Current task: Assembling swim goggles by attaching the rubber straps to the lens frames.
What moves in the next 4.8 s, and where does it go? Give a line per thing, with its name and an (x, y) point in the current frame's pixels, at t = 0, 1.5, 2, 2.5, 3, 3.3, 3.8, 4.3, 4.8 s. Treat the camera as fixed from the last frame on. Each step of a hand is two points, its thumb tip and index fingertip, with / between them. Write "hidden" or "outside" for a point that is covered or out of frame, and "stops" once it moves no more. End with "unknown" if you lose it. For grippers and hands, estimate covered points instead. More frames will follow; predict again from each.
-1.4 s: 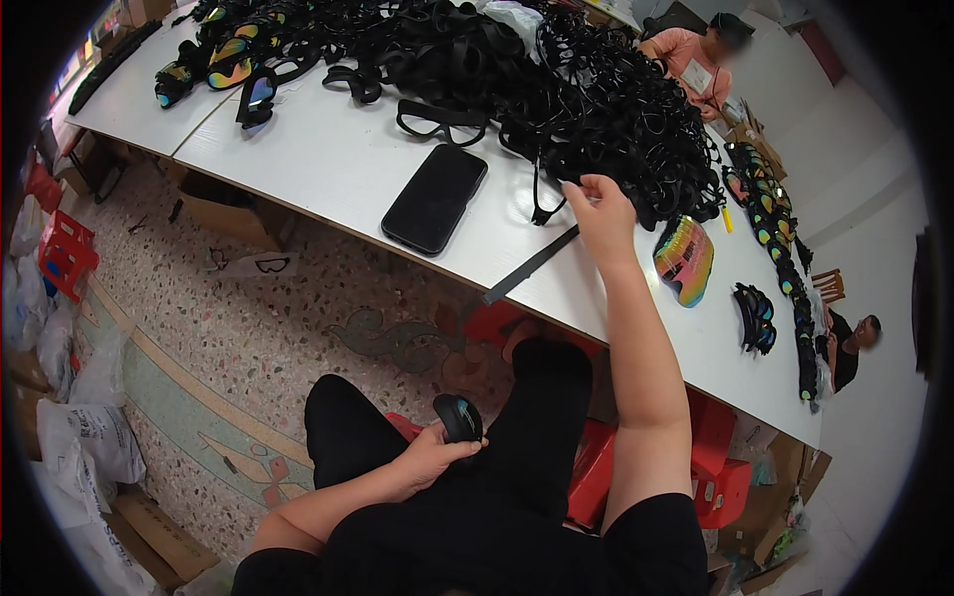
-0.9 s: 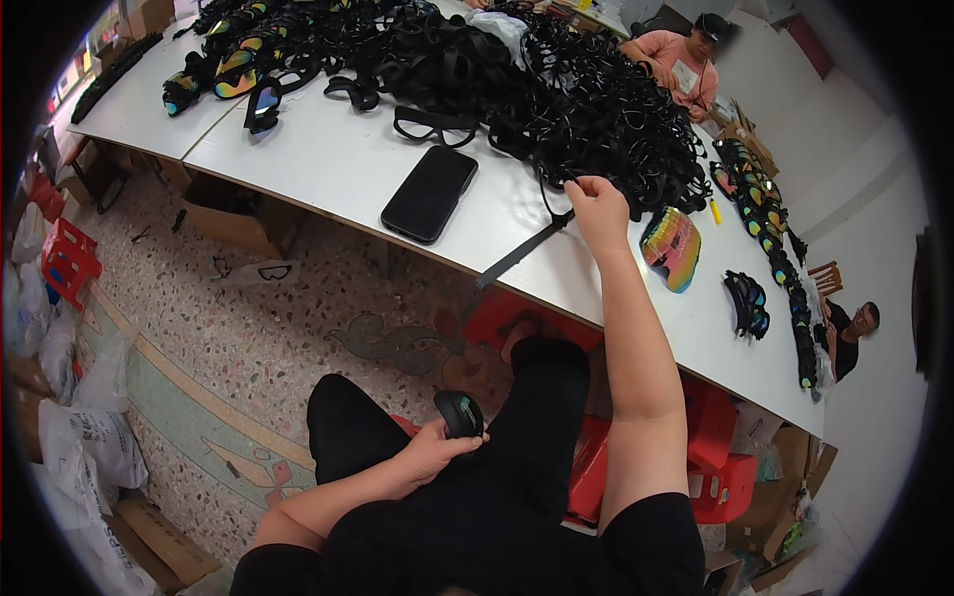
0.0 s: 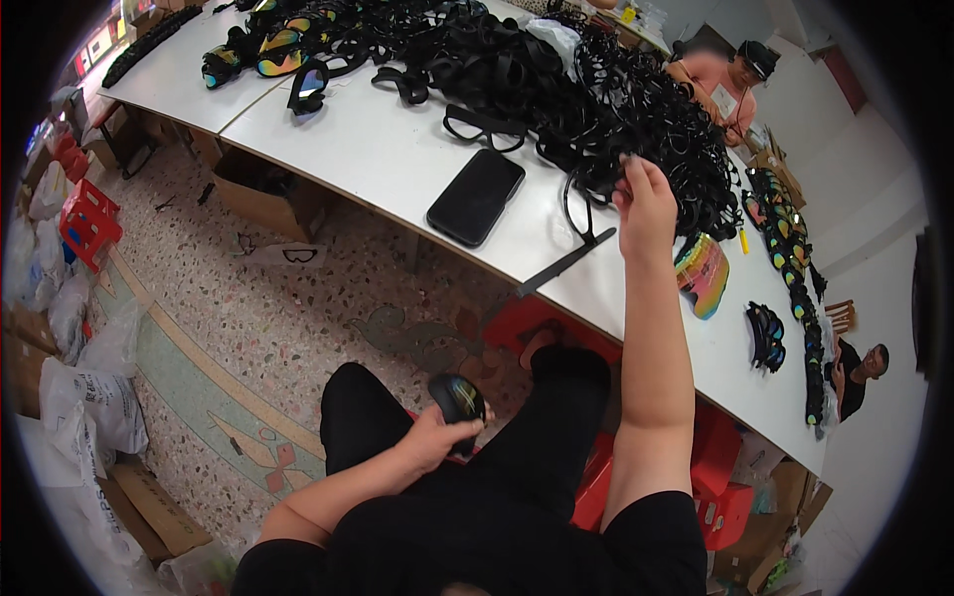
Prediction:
goggle body with mirrored lens: (458, 405) (530, 412) (547, 451) (544, 445) (547, 456) (551, 454) (552, 454) (552, 456) (557, 460)
thin black goggle rim: (616, 167) (543, 424) (549, 441) (549, 443) (551, 454) (553, 452) (554, 452) (554, 454) (559, 458)
left hand: (479, 425)/(483, 407) (548, 433)/(553, 422) (515, 408)/(513, 391) (555, 449)/(551, 419) (553, 458)/(553, 430) (557, 460)/(558, 430) (550, 444)/(555, 435) (541, 441)/(542, 434) (551, 448)/(549, 445)
right hand: (631, 159)/(624, 155) (545, 455)/(537, 450) (579, 439)/(578, 430) (570, 447)/(579, 435) (564, 465)/(568, 460) (561, 461)/(563, 438) (557, 457)/(559, 437) (562, 459)/(562, 438) (579, 445)/(579, 445)

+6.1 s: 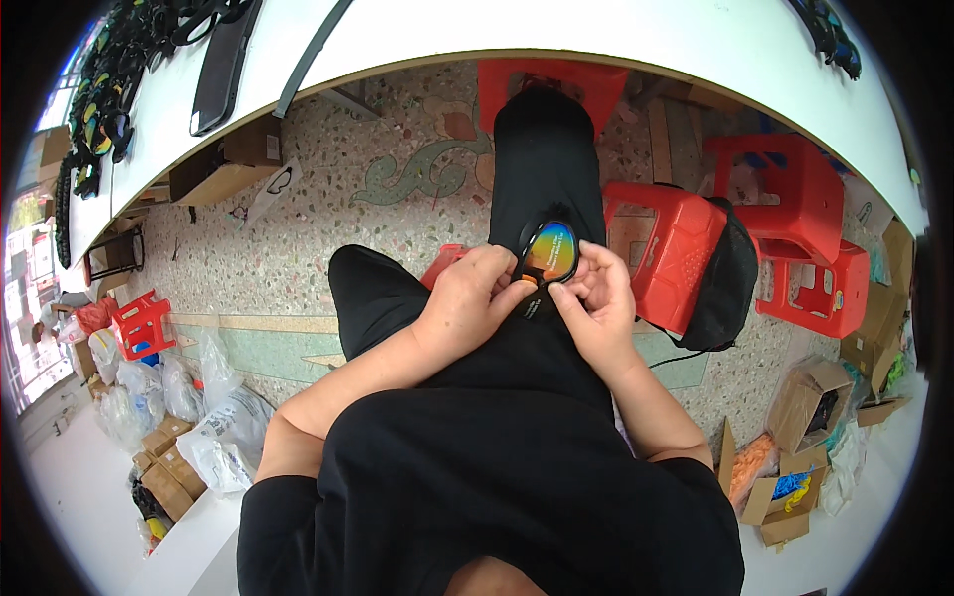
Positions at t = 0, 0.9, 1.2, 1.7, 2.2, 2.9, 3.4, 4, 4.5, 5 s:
goggle body with mirrored lens: (546, 268) (538, 252) (552, 270) (567, 275) (571, 285) (561, 287) (561, 277) (557, 274) (550, 272) (543, 284)
thin black goggle rim: (546, 268) (538, 252) (552, 270) (567, 272) (572, 281) (563, 283) (561, 275) (557, 271) (550, 271) (543, 281)
left hand: (527, 290)/(507, 275) (497, 233)/(495, 222) (532, 250)/(530, 234) (556, 242)/(550, 240) (569, 268)/(556, 265) (564, 275)/(552, 266) (561, 266)/(545, 256) (536, 275)/(526, 266) (526, 269)/(522, 262) (504, 289)/(508, 270)
right hand: (554, 287)/(584, 242) (532, 302)/(585, 236) (555, 286)/(584, 239) (581, 244)/(585, 240) (584, 272)/(579, 258) (573, 280)/(567, 260) (572, 266)/(572, 250) (553, 289)/(575, 245) (548, 286)/(563, 234) (536, 305)/(560, 250)

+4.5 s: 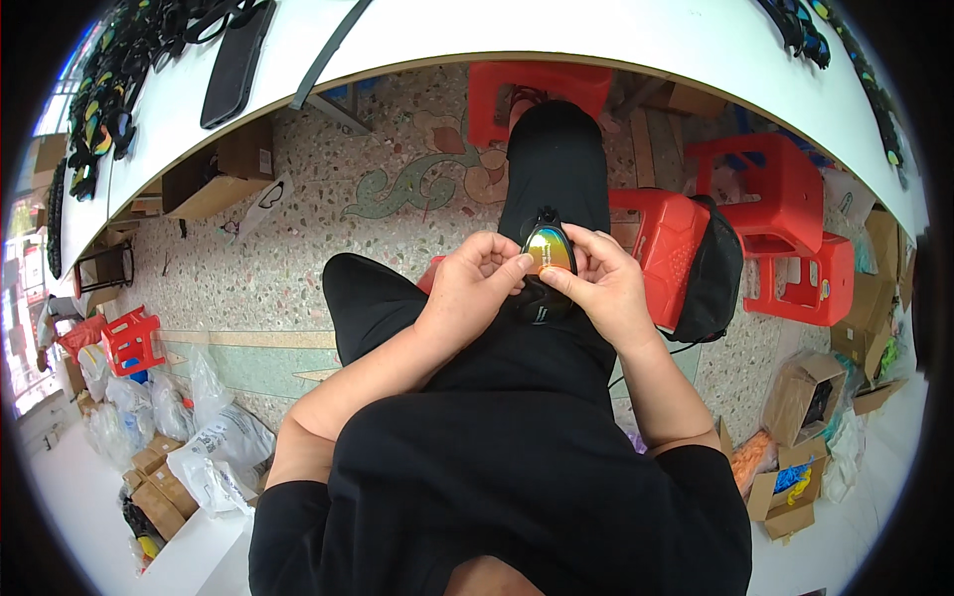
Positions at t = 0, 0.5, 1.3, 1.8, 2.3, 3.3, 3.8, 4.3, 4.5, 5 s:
goggle body with mirrored lens: (547, 265) (541, 275) (540, 270) (544, 270) (541, 264) (511, 282) (519, 295) (517, 296) (518, 296) (512, 301)
thin black goggle rim: (547, 264) (541, 272) (540, 267) (544, 269) (541, 264) (511, 282) (519, 295) (517, 296) (518, 296) (512, 301)
left hand: (524, 261)/(520, 256) (504, 283)/(507, 264) (504, 287)/(503, 267) (508, 280)/(515, 264) (513, 279)/(511, 259) (503, 296)/(486, 256) (512, 314)/(500, 254) (511, 332)/(502, 258) (517, 333)/(500, 269) (520, 327)/(500, 272)
right hand: (545, 278)/(557, 229) (535, 296)/(556, 242) (538, 292)/(554, 238) (545, 282)/(555, 229) (543, 272)/(550, 223) (532, 309)/(535, 287) (532, 325)/(535, 259) (536, 319)/(540, 273) (531, 309)/(537, 262) (532, 317)/(521, 299)

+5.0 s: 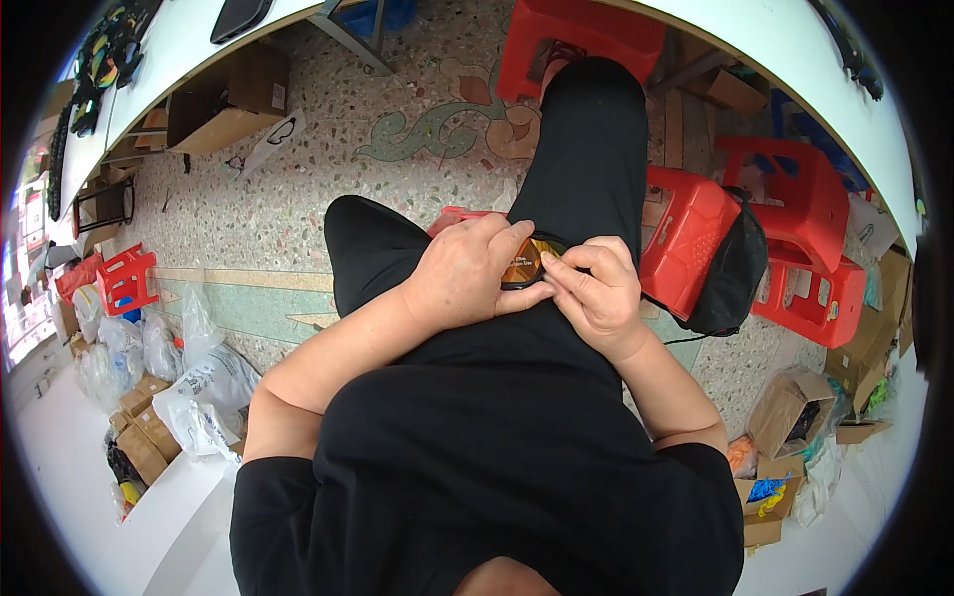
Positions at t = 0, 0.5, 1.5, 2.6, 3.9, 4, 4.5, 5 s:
goggle body with mirrored lens: (535, 261) (546, 272) (547, 267) (558, 274) (551, 252) (550, 255) (534, 268) (527, 265)
thin black goggle rim: (535, 261) (546, 272) (547, 267) (558, 274) (551, 252) (550, 255) (534, 268) (527, 265)
left hand: (540, 291)/(525, 227) (535, 295)/(536, 230) (532, 296)/(525, 261) (542, 290)/(547, 242) (541, 236)/(531, 230) (540, 236)/(532, 232) (512, 302)/(519, 228) (516, 298)/(515, 231)
right hand: (554, 282)/(547, 260) (561, 318)/(574, 242) (550, 300)/(565, 252) (559, 275)/(557, 247) (539, 276)/(552, 229) (537, 277)/(549, 231) (557, 312)/(556, 237) (544, 297)/(551, 238)

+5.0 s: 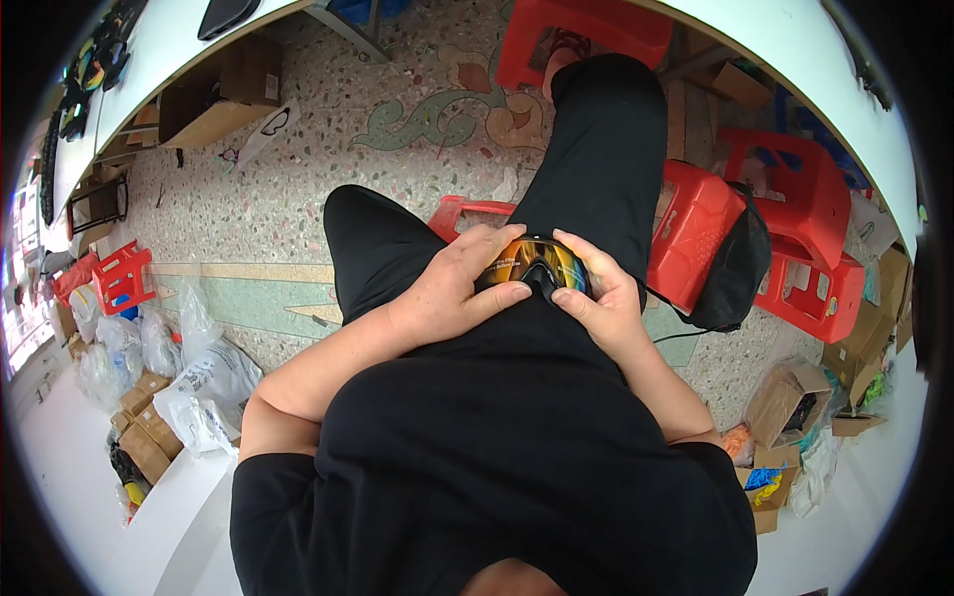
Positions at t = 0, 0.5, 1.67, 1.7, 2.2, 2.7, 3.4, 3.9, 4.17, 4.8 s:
goggle body with mirrored lens: (534, 264) (544, 253) (536, 264) (536, 264) (535, 259) (534, 259) (529, 270) (530, 259) (527, 232) (686, 174)
thin black goggle rim: (534, 264) (544, 253) (536, 264) (536, 264) (535, 259) (534, 259) (529, 270) (530, 259) (527, 232) (686, 174)
left hand: (524, 298)/(522, 229) (531, 267)/(530, 220) (525, 295)/(534, 224) (525, 295)/(534, 224) (527, 298)/(526, 218) (534, 288)/(526, 221) (536, 308)/(533, 212) (549, 303)/(535, 203) (538, 264)/(524, 187) (495, 205)/(514, 178)
right hand: (552, 297)/(558, 236) (550, 265)/(569, 224) (554, 274)/(562, 225) (554, 274)/(560, 226) (555, 289)/(565, 213) (552, 271)/(557, 220) (579, 268)/(588, 210) (587, 263)/(593, 204) (576, 254)/(583, 193) (737, 219)/(754, 189)

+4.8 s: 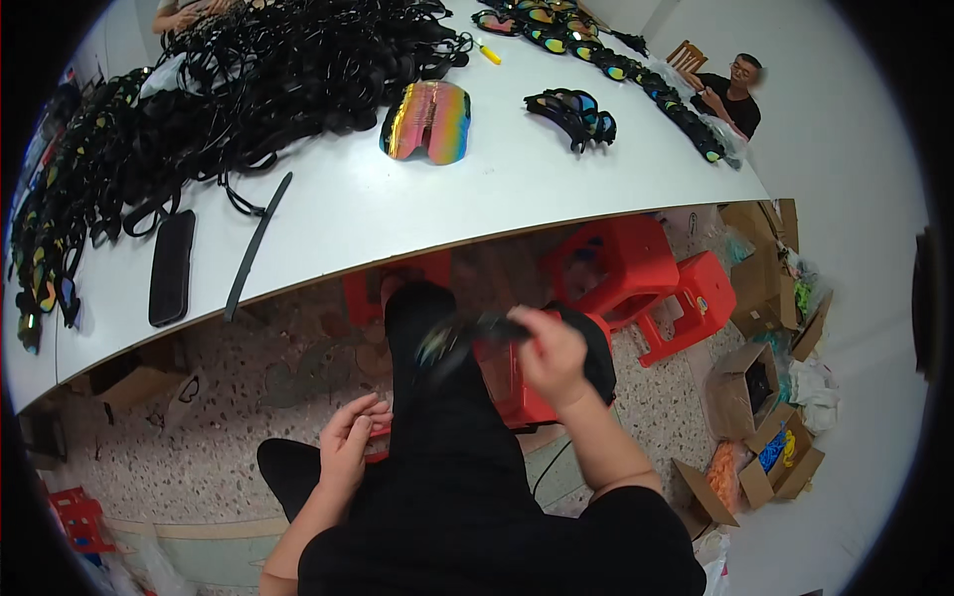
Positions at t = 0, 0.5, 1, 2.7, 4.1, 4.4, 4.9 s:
goggle body with mirrored lens: (462, 340) (558, 122) (584, 120) (573, 123) stops
thin black goggle rim: (462, 340) (558, 122) (584, 120) (573, 123) stops
black rubber goggle gasket: (151, 213) (151, 213) (151, 213) (134, 225) (327, 403) (330, 401) (338, 402)
rainbow mirrored lens: hidden hidden hidden (400, 216) (351, 406) (353, 403) (360, 406)
left hand: (368, 418)/(373, 396) (363, 413)/(367, 405) (367, 410)/(370, 404) (138, 245)/(144, 237) (302, 391)/(313, 388) (303, 390)/(316, 387) (316, 391)/(319, 385)
right hand: (525, 337)/(519, 313) (579, 145)/(590, 145) (604, 142)/(613, 141) (418, 236)/(405, 211) (380, 414)/(370, 382) (383, 412)/(372, 381) (387, 414)/(378, 383)

